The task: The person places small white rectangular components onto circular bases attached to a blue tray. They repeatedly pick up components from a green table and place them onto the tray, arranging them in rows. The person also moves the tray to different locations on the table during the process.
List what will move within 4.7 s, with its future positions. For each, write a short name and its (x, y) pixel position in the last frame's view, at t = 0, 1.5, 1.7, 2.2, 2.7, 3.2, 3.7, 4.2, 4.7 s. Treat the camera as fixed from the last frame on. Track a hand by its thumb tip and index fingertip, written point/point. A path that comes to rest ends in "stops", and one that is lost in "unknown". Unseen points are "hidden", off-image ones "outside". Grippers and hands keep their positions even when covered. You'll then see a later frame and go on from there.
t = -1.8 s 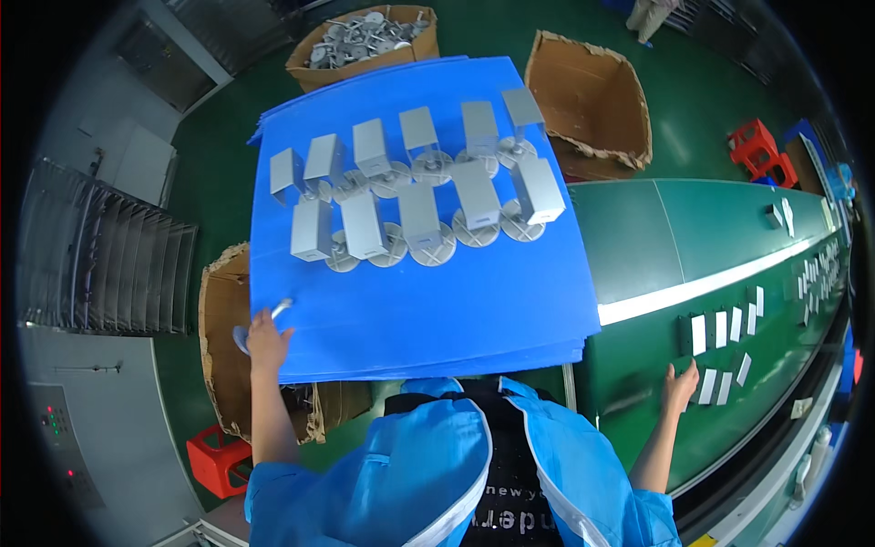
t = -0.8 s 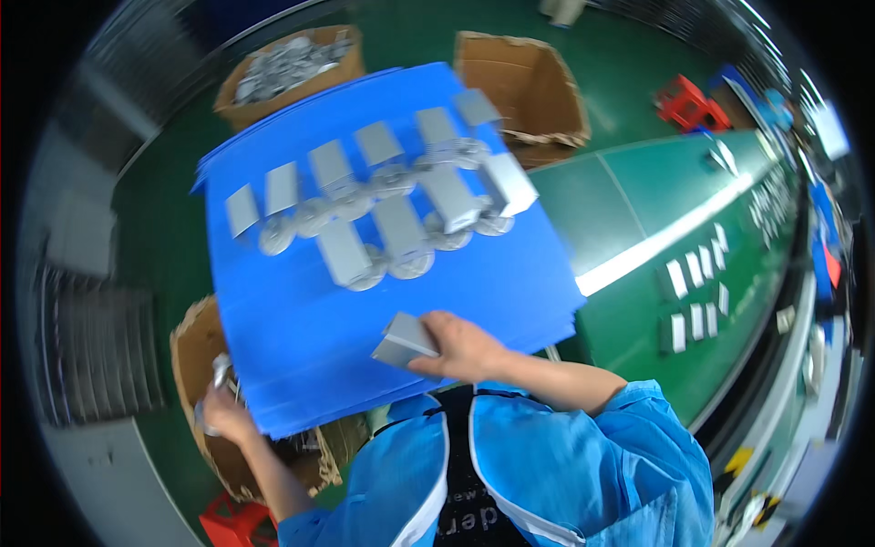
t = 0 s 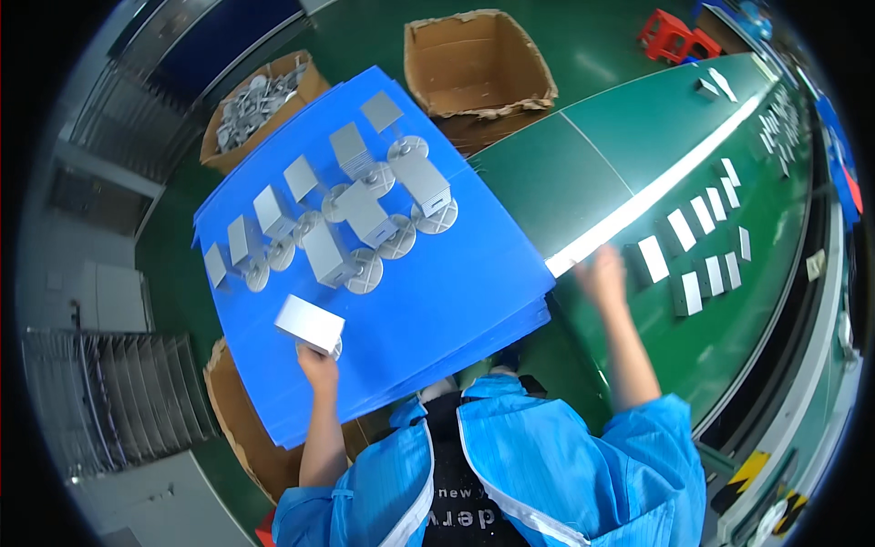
silver rectangular housing: (310, 324) (679, 313) stops
silver rectangular housing: (325, 254) (387, 305) (413, 340) (641, 294) (649, 288) stops
silver rectangular housing: (365, 215) (365, 215) (365, 215) (365, 215) (416, 290) (634, 334) (667, 341) stops
silver rectangular housing: (421, 182) (421, 182) (421, 182) (421, 182) (421, 182) (421, 182) (414, 194) (484, 306) (619, 294)
grey round-base stand: (361, 271) (355, 319) (328, 330) hidden hidden hidden hidden hidden hidden
grey round-base stand: (394, 237) (394, 237) (394, 237) (394, 237) (374, 304) (225, 385) hidden hidden hidden
grey round-base stand: (435, 213) (435, 213) (435, 213) (435, 213) (435, 213) (435, 213) (434, 219) (427, 270) (222, 388)
left hand: (325, 335)/(321, 328) (385, 312)/(379, 298) (344, 333)/(340, 327) (331, 293)/(309, 279) (402, 298)/(403, 288) (231, 364)/(223, 361) (432, 223)/(423, 210) (428, 286)/(429, 282) (256, 357)/(238, 354)
right hand: (575, 272)/(597, 244) (394, 344)/(411, 289) (423, 363)/(430, 317) (634, 312)/(661, 293) (418, 322)/(441, 272) (625, 357)/(645, 336) (611, 331)/(640, 310) (482, 334)/(500, 298) (614, 311)/(640, 292)

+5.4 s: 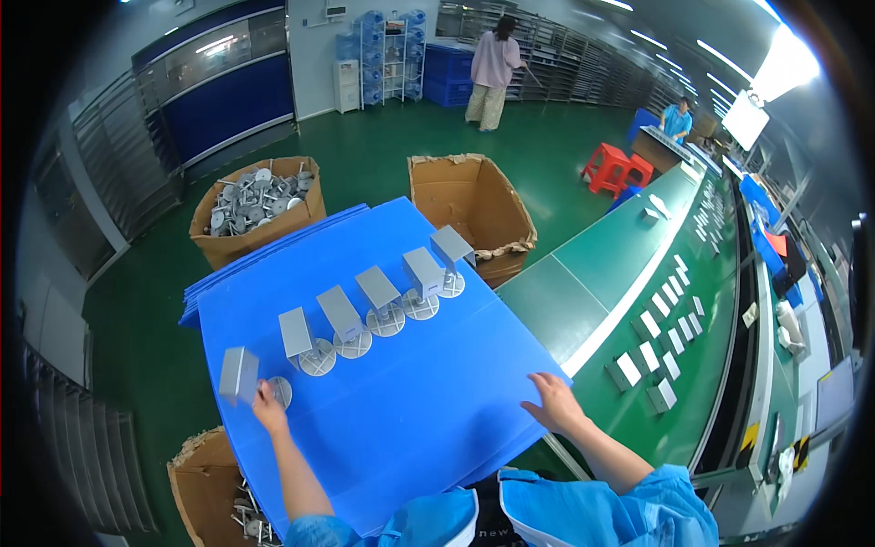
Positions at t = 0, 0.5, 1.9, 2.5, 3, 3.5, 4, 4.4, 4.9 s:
silver rectangular housing: (238, 375) (315, 475) (602, 398) (620, 374) stops
silver rectangular housing: (295, 334) (295, 334) (283, 356) (560, 407) (644, 407) stops
silver rectangular housing: (339, 312) (339, 312) (339, 312) (339, 312) (339, 312) (331, 323) (389, 394) (369, 466) (578, 390)
grey round-base stand: (276, 392) (344, 516) hidden hidden hidden hidden hidden hidden hidden
grey round-base stand: (317, 357) (317, 357) (319, 372) (531, 444) (372, 481) hidden hidden hidden hidden
grey round-base stand: (353, 341) (353, 341) (353, 341) (353, 341) (353, 341) (347, 346) (349, 403) (305, 463) hidden
left hand: (265, 385)/(266, 384) (348, 501)/(350, 494) (296, 362)/(293, 358) (503, 443)/(502, 439) (342, 463)/(337, 461) (346, 360)/(327, 354) (364, 410)/(362, 402) (307, 473)/(304, 467) (318, 380)/(298, 364)
right hand: (522, 406)/(531, 375) (357, 506)/(340, 454) (594, 411)/(612, 404) (562, 436)/(561, 380) (639, 425)/(654, 404) (638, 413)/(654, 397) (436, 428)/(444, 379) (393, 479)/(394, 455) (579, 406)/(584, 401)

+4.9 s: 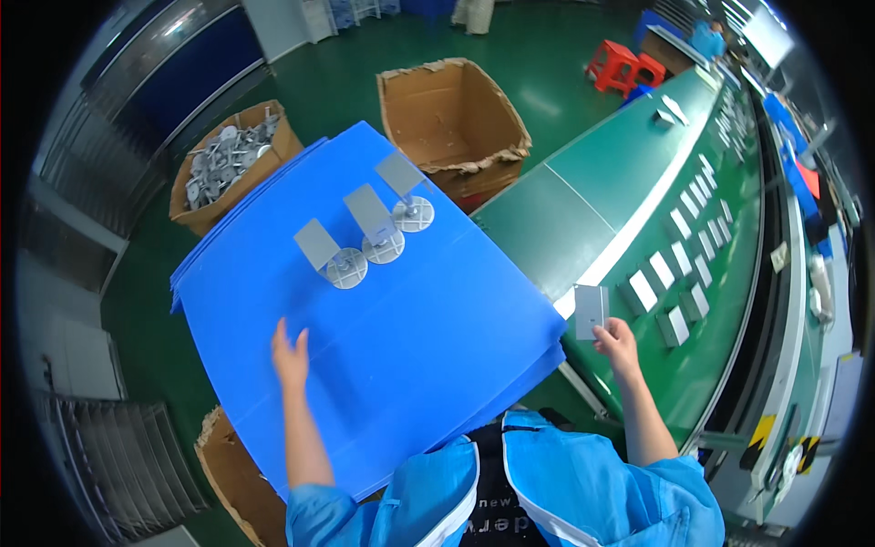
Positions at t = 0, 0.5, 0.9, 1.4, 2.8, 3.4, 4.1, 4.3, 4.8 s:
silver rectangular housing: (591, 312) (617, 316) (637, 303) stops
silver rectangular housing: (316, 245) (326, 288) (492, 340) (651, 324) (670, 330) stops
silver rectangular housing: (369, 213) (369, 213) (369, 213) (369, 213) (343, 385) (595, 330) (609, 323) (620, 318) (620, 318)
silver rectangular housing: (399, 174) (399, 174) (399, 174) (399, 174) (399, 174) (399, 174) (438, 260) (522, 299) (667, 349)
grey round-base stand: (346, 268) (346, 307) (454, 385) (347, 431) hidden hidden hidden hidden hidden
grey round-base stand: (383, 245) (383, 245) (383, 245) (383, 245) (301, 383) hidden hidden hidden hidden
grey round-base stand: (413, 213) (413, 213) (413, 213) (413, 213) (413, 213) (413, 213) (436, 291) (459, 311) (526, 384)
left hand: (299, 336)/(277, 325) (329, 294)/(327, 289) (448, 377)/(449, 363) (337, 418)/(331, 425) (322, 395)/(310, 384) (317, 286)/(298, 269) (411, 290)/(405, 281) (443, 321)/(444, 313) (488, 374)/(492, 369)
right hand: (594, 329)/(599, 322) (613, 339)/(634, 321) (519, 354)/(502, 311) (626, 351)/(643, 323) (370, 405)/(368, 372) (577, 347)/(595, 340) (598, 348)/(624, 330) (574, 330)/(602, 306) (544, 403)/(548, 325)

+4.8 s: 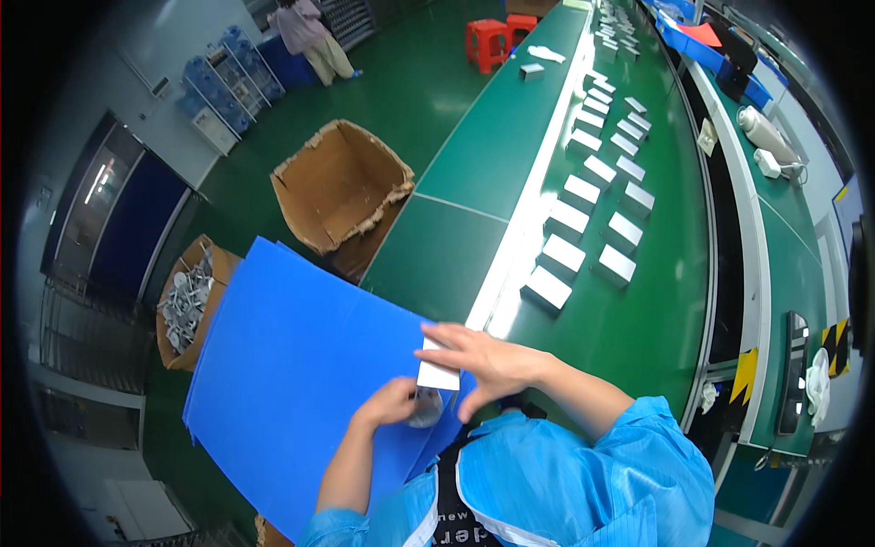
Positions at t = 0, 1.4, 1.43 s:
silver rectangular housing: (439, 360) (597, 299) (600, 298)
left hand: (428, 398)/(431, 391) (263, 477)/(247, 473) (272, 472)/(256, 467)
right hand: (463, 413)/(423, 344) (587, 318)/(592, 300) (589, 320)/(600, 299)

